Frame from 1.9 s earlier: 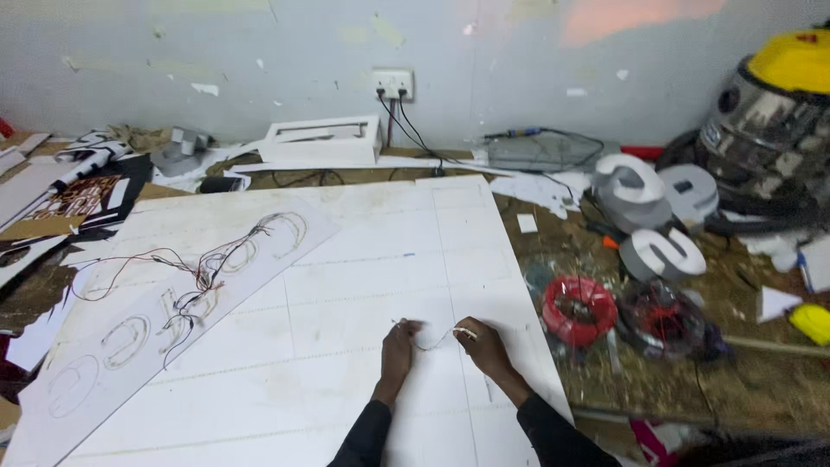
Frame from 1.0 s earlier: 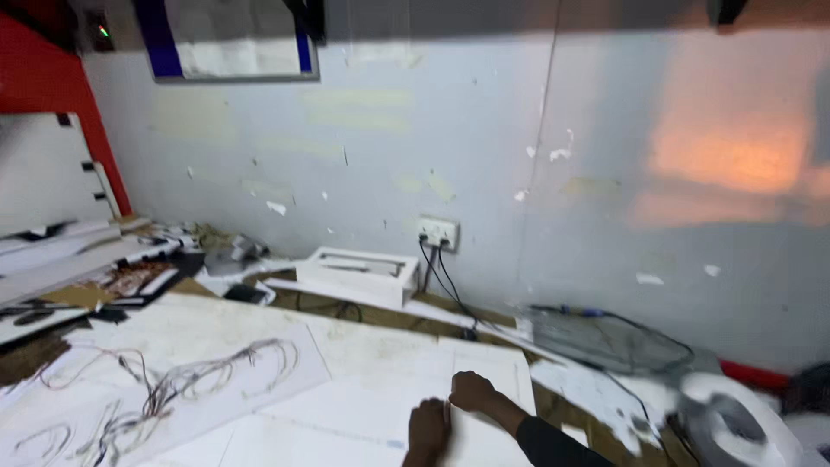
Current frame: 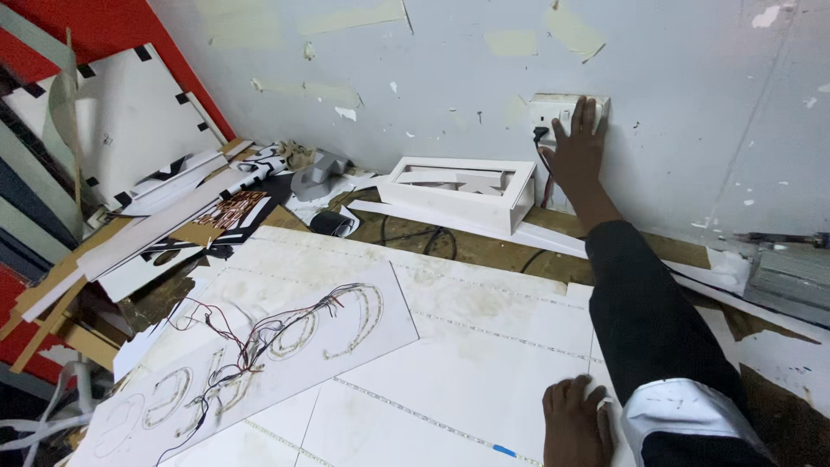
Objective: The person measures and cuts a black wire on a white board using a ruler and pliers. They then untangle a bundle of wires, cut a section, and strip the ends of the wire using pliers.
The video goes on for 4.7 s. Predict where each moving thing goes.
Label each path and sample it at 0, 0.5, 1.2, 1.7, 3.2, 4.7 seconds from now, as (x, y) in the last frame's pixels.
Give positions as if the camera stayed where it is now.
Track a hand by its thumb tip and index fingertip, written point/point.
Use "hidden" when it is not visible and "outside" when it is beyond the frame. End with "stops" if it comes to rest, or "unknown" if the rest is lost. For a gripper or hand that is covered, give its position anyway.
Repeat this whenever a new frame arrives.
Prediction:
short white LED strip: (602, 403) outside outside outside outside outside
left hand: (611, 410)/(608, 394) (605, 422)/(608, 413) outside outside outside outside
right hand: (526, 144)/(544, 100) (489, 215)/(510, 192) outside outside outside outside

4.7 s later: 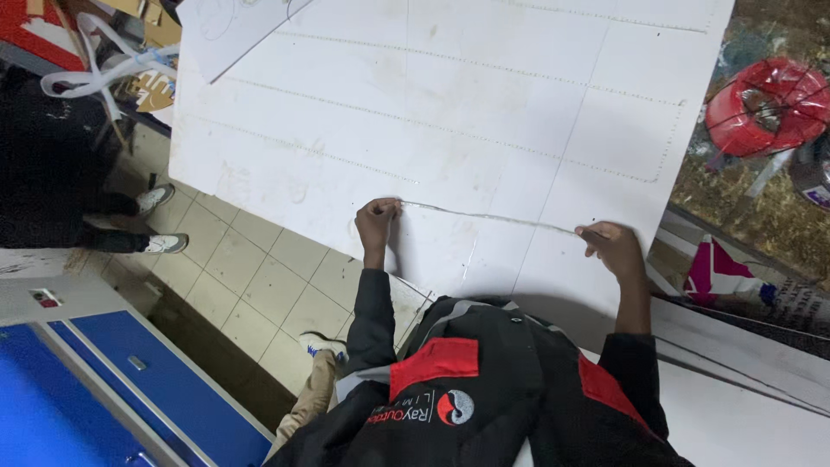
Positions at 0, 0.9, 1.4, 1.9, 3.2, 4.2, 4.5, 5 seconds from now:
short white LED strip: (490, 217) (513, 214) (512, 209) (510, 218) (515, 208) (512, 212) (523, 209) (520, 207)
left hand: (401, 205)/(402, 201) (425, 180)/(425, 172) (424, 180)/(424, 173) (424, 181)/(424, 171) (412, 180)/(412, 187) (417, 184)/(417, 181) (425, 181)/(427, 180) (756, 279)/(758, 260)
right hand: (577, 234)/(577, 237) (611, 243)/(617, 235) (615, 233)/(617, 241) (614, 249)/(615, 255) (611, 224)/(614, 248) (617, 233)/(637, 252) (618, 234)/(628, 247) (777, 266)/(737, 256)

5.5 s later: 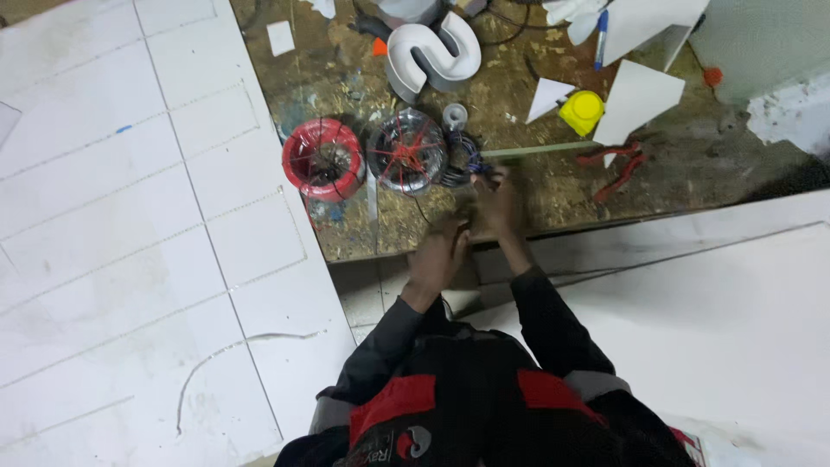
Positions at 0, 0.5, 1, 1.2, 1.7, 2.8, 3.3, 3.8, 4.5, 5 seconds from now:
coiled bundle of black and blue wires: (464, 158) (506, 139) (385, 115) (372, 127) (383, 158) (346, 160) (356, 151) (361, 151) (348, 147) (345, 150)
left hand: (471, 234)/(466, 224) (396, 165)/(367, 139) (364, 88)/(368, 96) (351, 98)/(359, 115) (366, 136)/(359, 135) (318, 132)/(317, 117) (356, 158)/(332, 121) (342, 152)/(331, 140) (321, 120)/(329, 131) (331, 129)/(321, 140)
right hand: (472, 179)/(488, 173) (505, 123)/(520, 123) (400, 69)/(398, 69) (379, 114)/(376, 114) (385, 141)/(390, 132) (349, 139)/(357, 136) (341, 116)/(344, 132) (348, 108)/(357, 126) (337, 140)/(360, 167) (351, 161)/(350, 180)

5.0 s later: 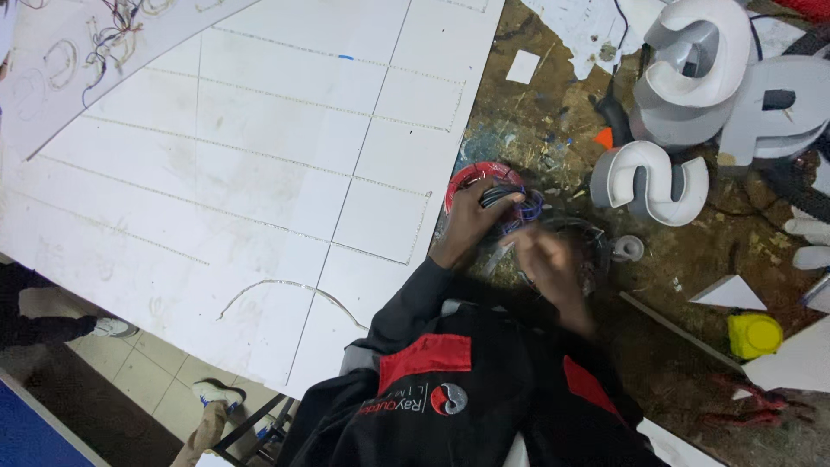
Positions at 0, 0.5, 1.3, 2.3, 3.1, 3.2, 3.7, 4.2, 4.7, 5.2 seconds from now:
coiled bundle of black and blue wires: (511, 208) (470, 195) (501, 216) (478, 206) (426, 171) (432, 163) (487, 189) (479, 194) (420, 136) (493, 198)
left hand: (527, 203)/(508, 201) (439, 168)/(449, 190) (493, 200)/(496, 214) (477, 202)/(477, 189) (396, 150)/(407, 153) (399, 145)/(412, 142) (451, 161)/(472, 156) (466, 172)/(470, 162) (390, 117)/(386, 104) (493, 205)/(495, 163)
right hand: (529, 252)/(512, 261) (532, 257)/(550, 217) (524, 201)/(520, 217) (557, 180)/(551, 185) (629, 203)/(593, 218) (591, 206)/(561, 214) (538, 165)/(513, 161) (512, 185)/(511, 191) (510, 319)/(492, 311) (513, 189)/(497, 182)

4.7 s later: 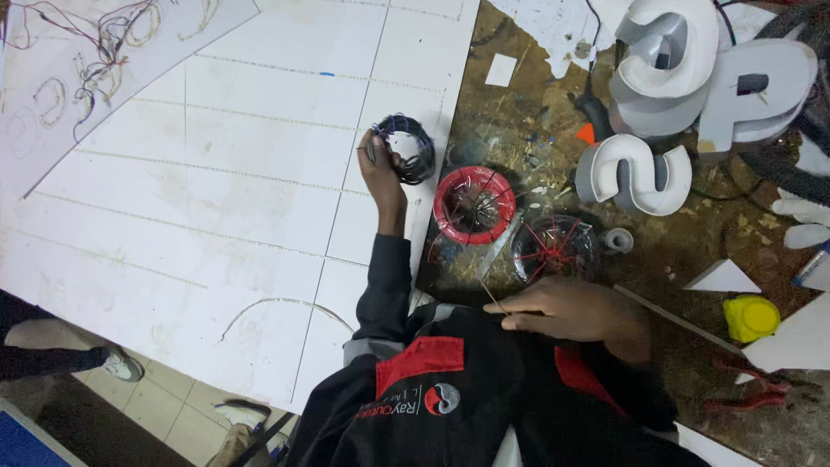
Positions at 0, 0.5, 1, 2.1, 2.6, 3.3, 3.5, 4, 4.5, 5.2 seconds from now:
coiled bundle of black and blue wires: (403, 149) (478, 204) (472, 214) (476, 208) (481, 217) (478, 220) (478, 214) (497, 192) (496, 192) (481, 193)
left hand: (372, 133)/(368, 121) (477, 211)/(476, 170) (469, 213)/(468, 174) (456, 201)/(460, 197) (469, 214)/(472, 212) (466, 223)/(481, 205) (458, 181)/(477, 189) (507, 187)/(495, 168) (495, 178)/(487, 158) (473, 198)/(483, 184)
right hand: (502, 322)/(485, 316) (496, 194)/(482, 188) (508, 185)/(497, 188) (482, 209)/(489, 215) (508, 194)/(495, 193) (477, 246)/(490, 260) (464, 259)/(491, 265) (480, 230)/(479, 227) (485, 228)/(479, 220) (470, 234)/(483, 263)

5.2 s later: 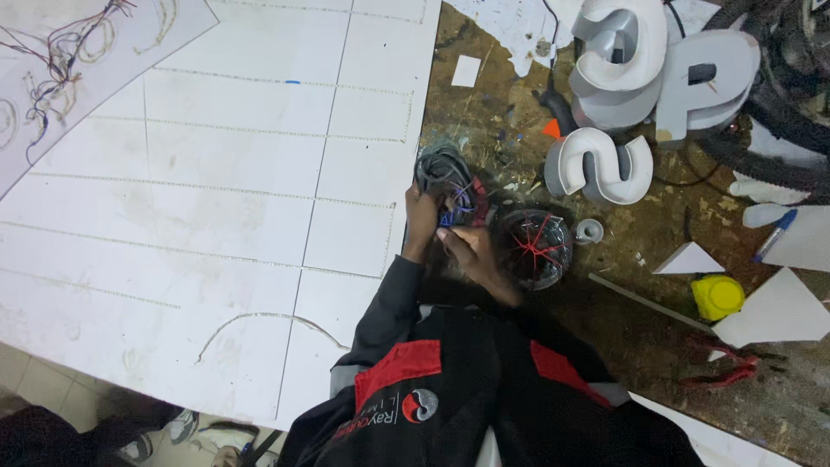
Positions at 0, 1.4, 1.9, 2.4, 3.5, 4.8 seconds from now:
coiled bundle of black and blue wires: (447, 188) (446, 215) (455, 206) (445, 196) (370, 179) (433, 200)
left hand: (440, 194)/(449, 179) (427, 189)/(439, 195) (437, 188)/(444, 178) (436, 184)/(432, 178) (333, 165)/(351, 180) (436, 193)/(416, 188)
right hand: (439, 230)/(454, 258) (480, 194)/(472, 186) (487, 200)/(469, 198) (473, 195)/(469, 193) (473, 186)/(462, 184) (447, 192)/(454, 196)

